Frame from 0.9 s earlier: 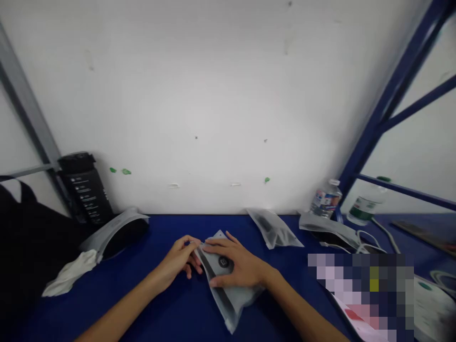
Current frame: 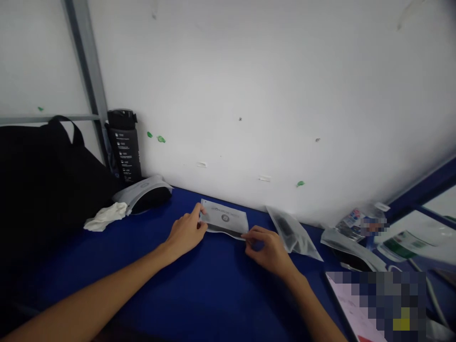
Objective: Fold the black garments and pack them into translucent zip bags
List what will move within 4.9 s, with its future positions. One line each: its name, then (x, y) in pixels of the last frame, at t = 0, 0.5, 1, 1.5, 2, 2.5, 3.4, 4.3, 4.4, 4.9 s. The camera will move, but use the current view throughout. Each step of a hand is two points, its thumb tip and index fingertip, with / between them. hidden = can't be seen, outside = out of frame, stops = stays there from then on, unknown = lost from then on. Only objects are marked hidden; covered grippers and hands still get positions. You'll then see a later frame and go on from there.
translucent zip bag: (224, 220) (230, 216) (226, 218) (228, 221) (230, 222) (233, 225) (235, 225) (242, 230) (242, 230) (238, 226)
black garment: (224, 226) (229, 222) (227, 225) (228, 227) (230, 228) (232, 232) (232, 232) (237, 235) stops
left hand: (201, 223)/(205, 216) (211, 228)/(217, 220) (208, 223)/(213, 229) (213, 229)/(219, 235) (218, 230)/(223, 237) (221, 234)/(226, 241) (217, 229)/(222, 235) (220, 239)/(224, 242) (220, 240)/(224, 244) (227, 240)/(228, 240)
right hand: (248, 241)/(239, 239) (249, 236)/(243, 235) (248, 239)/(243, 237) (242, 238)/(236, 239) (238, 237)/(233, 240) (234, 240)/(230, 243) (241, 235)/(238, 236) (232, 241)/(226, 244) (230, 243)/(225, 244) (234, 240)/(233, 244)

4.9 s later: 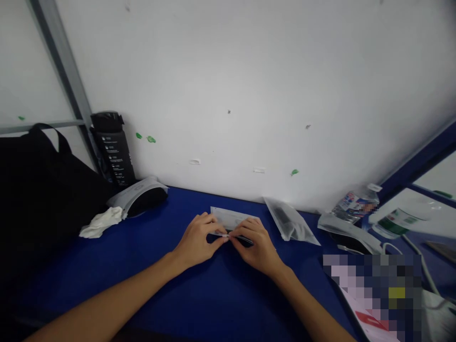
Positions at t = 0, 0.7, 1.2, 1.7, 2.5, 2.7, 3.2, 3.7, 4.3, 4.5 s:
translucent zip bag: (234, 220) (233, 216) (235, 218) (234, 216) (234, 216) (232, 215) (232, 217) (227, 231) (224, 230) (233, 218)
black garment: (232, 228) (232, 221) (234, 224) (233, 224) (233, 225) (232, 224) (237, 235) (232, 250) (237, 260) (231, 238)
left hand: (225, 235)/(225, 235) (222, 224)/(222, 225) (215, 220)/(216, 223) (215, 218)/(215, 222) (216, 220)/(216, 223) (218, 222)/(218, 225) (226, 240)/(236, 240) (240, 263)/(237, 240) (236, 270)/(232, 252) (215, 238)/(215, 227)
right hand: (231, 234)/(230, 238) (243, 221)/(245, 227) (237, 235)/(236, 236) (241, 235)/(236, 236) (243, 235)/(236, 235) (244, 234)/(237, 232) (242, 226)/(242, 229) (234, 229)/(229, 226) (234, 229)/(226, 221) (230, 238)/(229, 217)

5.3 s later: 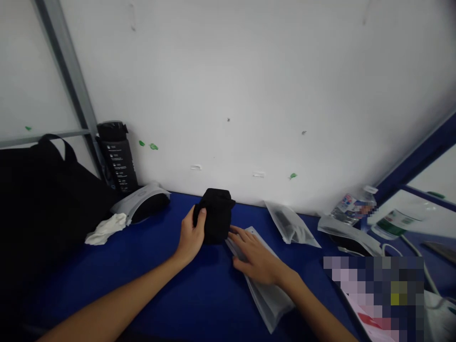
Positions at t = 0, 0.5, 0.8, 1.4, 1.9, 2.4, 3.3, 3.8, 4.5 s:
translucent zip bag: (265, 280) (289, 287) (300, 294) (303, 284) (299, 280) stops
black garment: (214, 216) (217, 219) (216, 220) (217, 220) (220, 223) (216, 222) (232, 225) (233, 229) (229, 237)
left hand: (204, 207)/(208, 212) (206, 210)/(210, 214) (205, 211)/(208, 219) (205, 210)/(211, 214) (209, 212)/(214, 218) (218, 219)/(219, 217) (227, 223)/(223, 225) (226, 220)/(220, 227) (212, 225)/(210, 215)
right hand: (233, 260)/(222, 233) (262, 254)/(259, 234) (275, 267)/(272, 250) (280, 243)/(283, 231) (277, 260)/(282, 240) (223, 229)/(222, 214) (224, 239)/(226, 216) (222, 242)/(217, 236) (247, 230)/(268, 214)

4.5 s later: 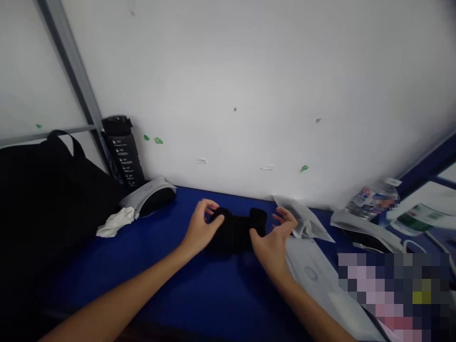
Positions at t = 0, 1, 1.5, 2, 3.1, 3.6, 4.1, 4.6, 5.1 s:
black garment: (236, 231) (225, 229) (229, 228) (224, 250) (218, 244) (222, 249) (220, 249) (225, 255) (223, 258)
left hand: (219, 218)/(217, 209) (222, 228)/(226, 228) (221, 215)/(220, 223) (217, 259)/(208, 259) (228, 240)/(220, 211) (223, 256)/(223, 226) (227, 237)/(217, 214) (219, 227)/(219, 219) (211, 217)/(212, 206)
right hand: (255, 224)/(277, 207) (247, 229)/(242, 223) (259, 222)/(257, 231) (244, 231)/(244, 238) (240, 242)/(228, 233) (239, 231)/(238, 213) (236, 231)/(234, 215) (249, 224)/(244, 215) (256, 233)/(245, 214)

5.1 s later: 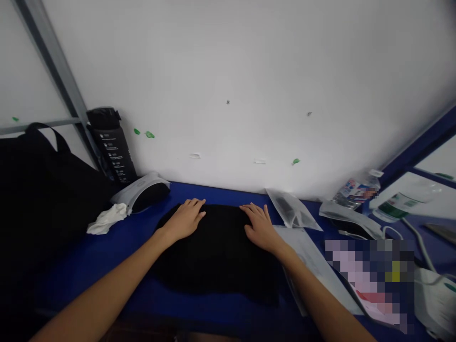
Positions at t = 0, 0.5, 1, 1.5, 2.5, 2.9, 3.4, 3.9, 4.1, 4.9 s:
black garment: (217, 251) (218, 248) (218, 245) (217, 241) (216, 236) (217, 236) (218, 225) (217, 222) (217, 221) (223, 219)
left hand: (205, 212)/(207, 201) (202, 211)/(201, 210) (196, 215)/(204, 212) (211, 225)/(201, 224) (206, 221)/(207, 219) (214, 234)/(214, 224) (217, 239)/(221, 218) (194, 253)/(227, 234) (200, 238)/(223, 230) (198, 213)/(210, 212)
right hand: (250, 226)/(239, 208) (255, 216)/(246, 212) (253, 226)/(240, 220) (265, 224)/(244, 213) (257, 225)/(237, 209) (235, 264)/(234, 247) (245, 236)/(233, 226) (260, 226)/(246, 221) (255, 220)/(247, 217) (261, 224)/(246, 206)

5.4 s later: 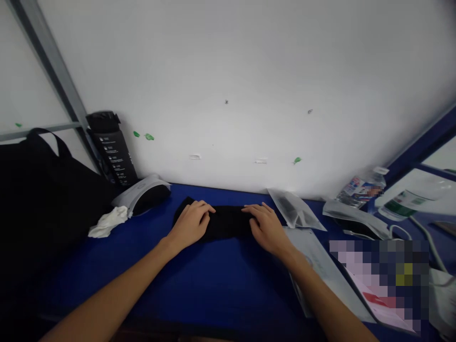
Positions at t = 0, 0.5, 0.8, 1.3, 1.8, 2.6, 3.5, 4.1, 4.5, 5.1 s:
left hand: (208, 212)/(216, 215) (210, 208)/(210, 214) (208, 206)/(207, 214) (203, 211)/(195, 203) (201, 214)/(191, 213) (229, 232)/(234, 226) (220, 224)/(210, 210) (212, 214)/(207, 197) (221, 237)/(237, 219) (217, 236)/(237, 223)
right hand: (254, 220)/(241, 213) (240, 228)/(230, 222) (236, 229)/(227, 220) (239, 226)/(231, 219) (236, 228)/(228, 223) (232, 237)/(225, 240) (237, 235)/(225, 234) (227, 244)/(218, 230) (239, 233)/(235, 237) (239, 223)/(229, 218)

